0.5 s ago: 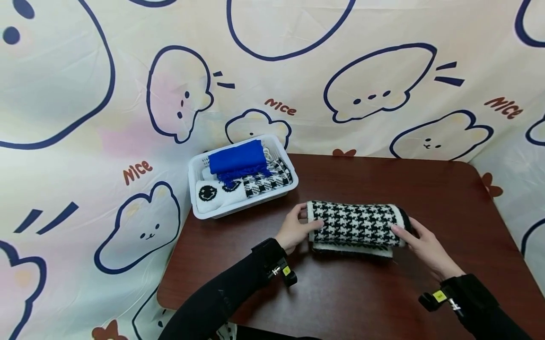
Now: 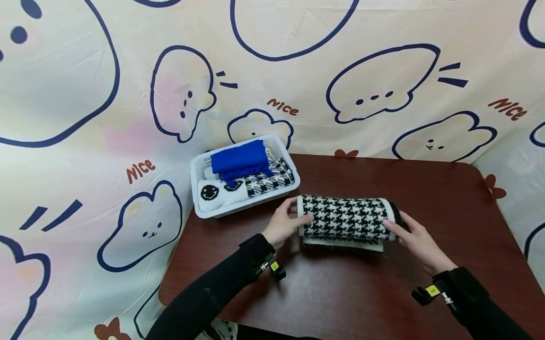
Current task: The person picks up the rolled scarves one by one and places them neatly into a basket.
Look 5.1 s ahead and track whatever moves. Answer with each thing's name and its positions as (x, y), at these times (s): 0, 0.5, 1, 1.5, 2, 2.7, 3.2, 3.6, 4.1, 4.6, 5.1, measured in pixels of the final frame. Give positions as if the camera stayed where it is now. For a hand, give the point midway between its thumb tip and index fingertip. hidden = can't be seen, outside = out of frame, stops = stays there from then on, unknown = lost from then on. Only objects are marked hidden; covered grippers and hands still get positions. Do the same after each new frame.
black and white houndstooth rolled scarf: (346, 220) (336, 216) (330, 212) (317, 208) (304, 204) (287, 198) (273, 193) (261, 189) (252, 187) (247, 184) (243, 180)
left hand: (315, 206) (305, 203) (298, 200) (285, 198) (273, 196) (255, 192) (243, 188) (234, 186) (226, 186) (222, 183) (218, 178)
right hand: (397, 214) (388, 209) (383, 205) (370, 199) (358, 192) (338, 183) (322, 174) (308, 167) (295, 166) (290, 162) (285, 157)

